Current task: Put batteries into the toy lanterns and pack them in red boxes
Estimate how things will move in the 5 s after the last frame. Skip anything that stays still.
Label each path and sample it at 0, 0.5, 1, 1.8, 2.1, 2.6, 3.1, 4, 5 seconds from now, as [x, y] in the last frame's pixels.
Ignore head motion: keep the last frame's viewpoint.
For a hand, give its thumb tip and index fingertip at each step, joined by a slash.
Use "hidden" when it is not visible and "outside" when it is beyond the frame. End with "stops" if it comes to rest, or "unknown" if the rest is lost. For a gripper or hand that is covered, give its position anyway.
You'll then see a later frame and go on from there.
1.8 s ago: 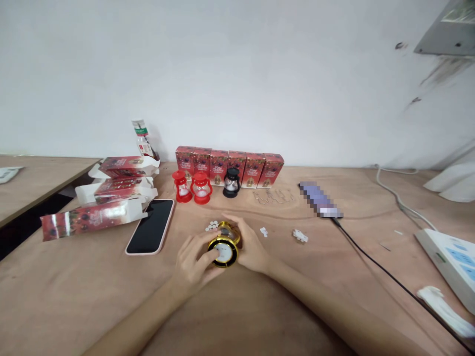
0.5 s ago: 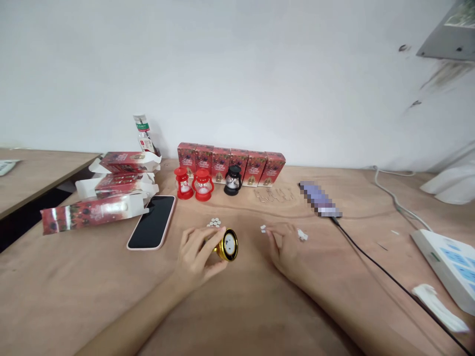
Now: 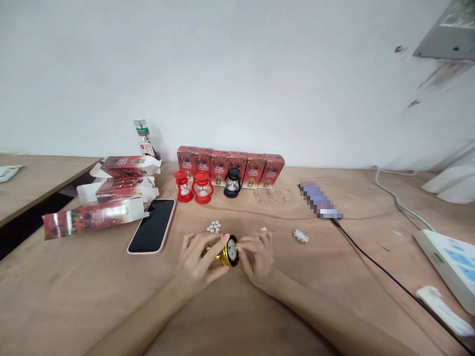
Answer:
gold toy lantern: [223, 250] [222, 249] [221, 250] [219, 253] [218, 248] [216, 251] [216, 252] [195, 227] [210, 236]
small white battery cover: [237, 248] [235, 247] [233, 249] [232, 252] [227, 247] [220, 249] [220, 250] hidden hidden
thin wire lantern handle: hidden hidden hidden hidden hidden hidden [276, 195] hidden [238, 244]
left hand: [226, 255]/[229, 237] [223, 255]/[229, 238] [224, 255]/[228, 237] [220, 256]/[230, 243] [218, 251]/[223, 234] [215, 254]/[214, 234] [216, 255]/[213, 237] [182, 220]/[178, 214] [200, 226]/[195, 223]
right hand: [243, 243]/[238, 247] [241, 246]/[235, 249] [239, 251]/[234, 252] [240, 250]/[230, 253] [236, 258]/[222, 246] [294, 187]/[294, 182] [278, 193]/[287, 185] [239, 261]/[222, 255] [230, 253]/[233, 223]

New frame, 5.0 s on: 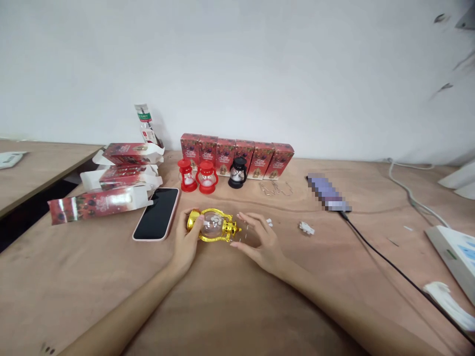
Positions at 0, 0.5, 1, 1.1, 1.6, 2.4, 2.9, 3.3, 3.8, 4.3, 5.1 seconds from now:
gold toy lantern: [213, 225] [214, 227] [214, 228] [214, 228] [214, 227] [215, 226] [227, 224] [237, 230] [233, 228] [241, 237] [253, 213]
red cardboard lantern box: [99, 204] [99, 204] [99, 204] [99, 204] [99, 204] [99, 204] [99, 204] [99, 204] [99, 204] [99, 204] [90, 208]
thin wire lantern handle: [242, 234] [242, 232] [242, 231] [242, 231] [243, 232] [245, 231] [253, 230] [246, 236] [251, 230] hidden hidden
left hand: [203, 215]/[198, 213] [202, 214]/[199, 214] [204, 216]/[201, 213] [204, 216]/[201, 213] [203, 217]/[200, 212] [201, 217]/[199, 210] [221, 232]/[214, 219] [227, 241]/[224, 229] [233, 242]/[220, 237] [236, 251]/[228, 244] [131, 205]/[143, 197]
right hand: [233, 243]/[238, 213] [232, 242]/[237, 214] [235, 241]/[235, 216] [235, 241]/[235, 216] [235, 242]/[236, 218] [238, 240]/[238, 217] [253, 227]/[249, 211] [247, 251]/[237, 243] [239, 266]/[226, 278] [235, 254]/[245, 215] [254, 229]/[277, 219]

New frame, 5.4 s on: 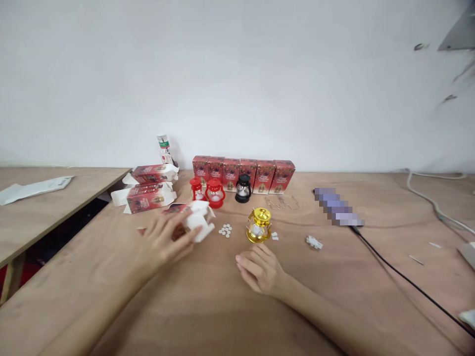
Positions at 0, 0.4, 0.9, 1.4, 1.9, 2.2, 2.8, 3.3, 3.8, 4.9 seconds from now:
red cardboard lantern box: [182, 221] [203, 238] [199, 243] [195, 251] [193, 254] [197, 249] [195, 255] [198, 258] [195, 265] [213, 265]
left hand: [189, 239]/[197, 231] [218, 263]/[230, 268] [217, 263]/[228, 263] [216, 268]/[227, 268] [224, 273]/[233, 276] [223, 272]/[231, 275] [215, 284]/[227, 274] [222, 290]/[231, 278] [219, 283]/[231, 276] [222, 296]/[229, 272]
right hand: [244, 264]/[232, 261] [243, 260]/[234, 254] [246, 261]/[238, 258] [246, 261]/[234, 254] [251, 259]/[240, 251] [253, 264]/[238, 263] [250, 277]/[233, 266] [249, 282]/[240, 279] [239, 293]/[232, 269] [238, 297]/[230, 249]

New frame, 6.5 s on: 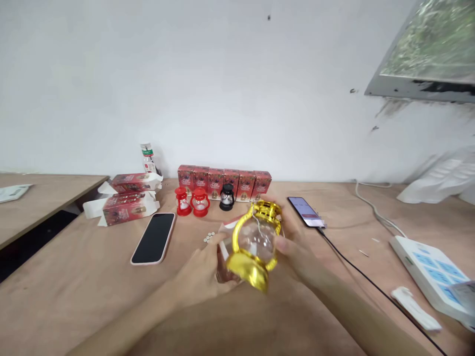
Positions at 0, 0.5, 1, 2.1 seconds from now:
gold toy lantern: [256, 242] [239, 237] [235, 245] hidden
red cardboard lantern box: [220, 255] [231, 257] hidden [229, 258]
right hand: [274, 242]/[258, 200] [239, 246]/[233, 221] [237, 255]/[237, 272] [236, 263]/[218, 254]

